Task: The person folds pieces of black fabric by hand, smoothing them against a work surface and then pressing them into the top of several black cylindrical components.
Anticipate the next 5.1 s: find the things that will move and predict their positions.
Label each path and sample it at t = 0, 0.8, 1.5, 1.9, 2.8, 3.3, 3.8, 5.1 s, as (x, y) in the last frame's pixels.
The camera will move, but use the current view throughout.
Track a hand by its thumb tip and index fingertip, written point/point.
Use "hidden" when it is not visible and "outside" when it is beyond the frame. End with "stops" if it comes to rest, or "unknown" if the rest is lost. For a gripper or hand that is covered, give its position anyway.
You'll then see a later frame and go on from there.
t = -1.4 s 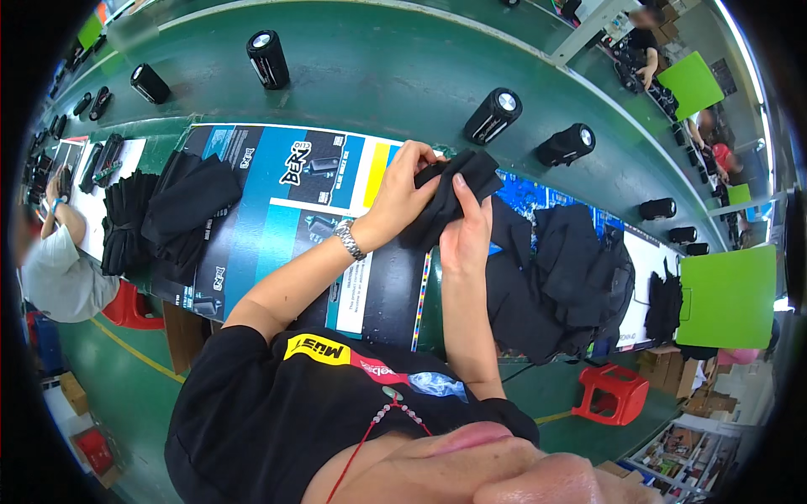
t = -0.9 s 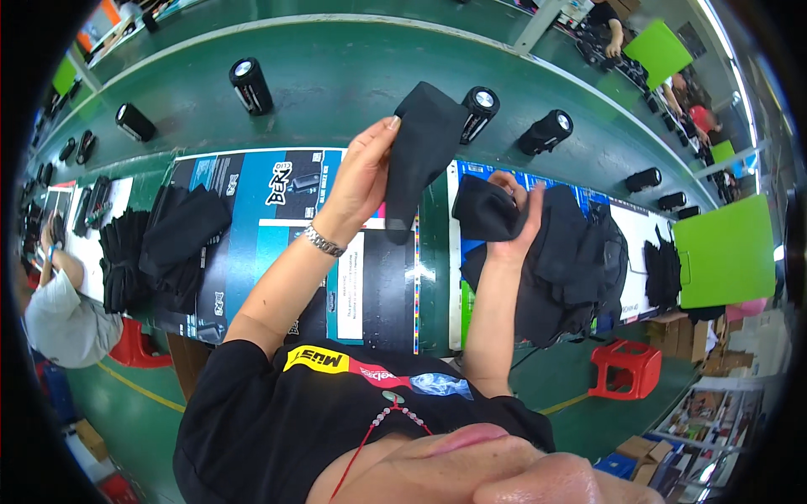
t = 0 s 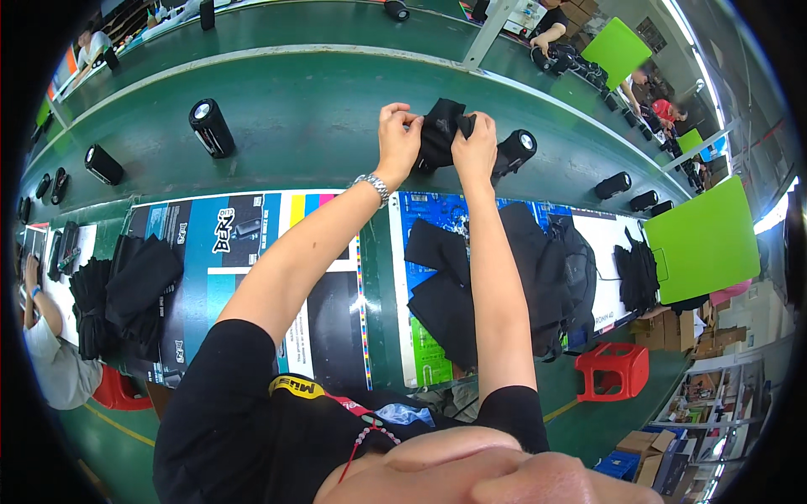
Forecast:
black fabric piece: (440, 129) (375, 127) (407, 143) (408, 134) (409, 105) (419, 120) (421, 96) hidden
folded black fabric bundle: (467, 126) (407, 134) (445, 185) (443, 179) (428, 171) (417, 165) (425, 157) (444, 161)
black cylindrical speaker: (431, 151) (425, 147) (422, 144) (421, 140) (403, 129) (402, 123) (408, 123) (423, 138)
left hand: (419, 117)/(415, 120) (355, 120)/(357, 128) (409, 114)/(402, 124) (406, 114)/(397, 117) (386, 84)/(391, 77) (400, 94)/(391, 101) (414, 94)/(408, 91) (444, 104)/(437, 100)
right hand: (461, 123)/(468, 117) (397, 117)/(405, 118) (438, 143)/(434, 151) (432, 146)/(436, 149) (401, 144)/(423, 113) (398, 120)/(424, 109) (404, 121)/(416, 116) (425, 109)/(435, 113)

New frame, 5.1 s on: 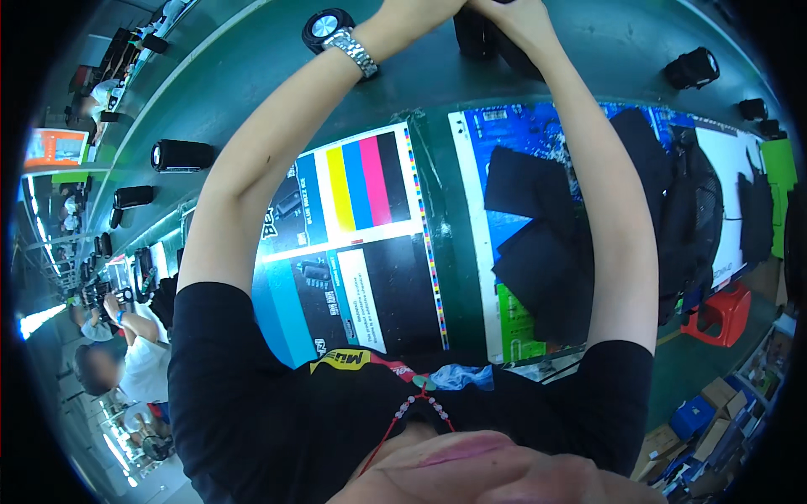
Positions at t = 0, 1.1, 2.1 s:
folded black fabric bundle: (520, 55) hidden (441, 137)
black cylindrical speaker: (477, 30) (525, 13) (377, 41)
left hand: outside outside (360, 134)/(362, 130)
right hand: outside outside (423, 112)/(415, 104)

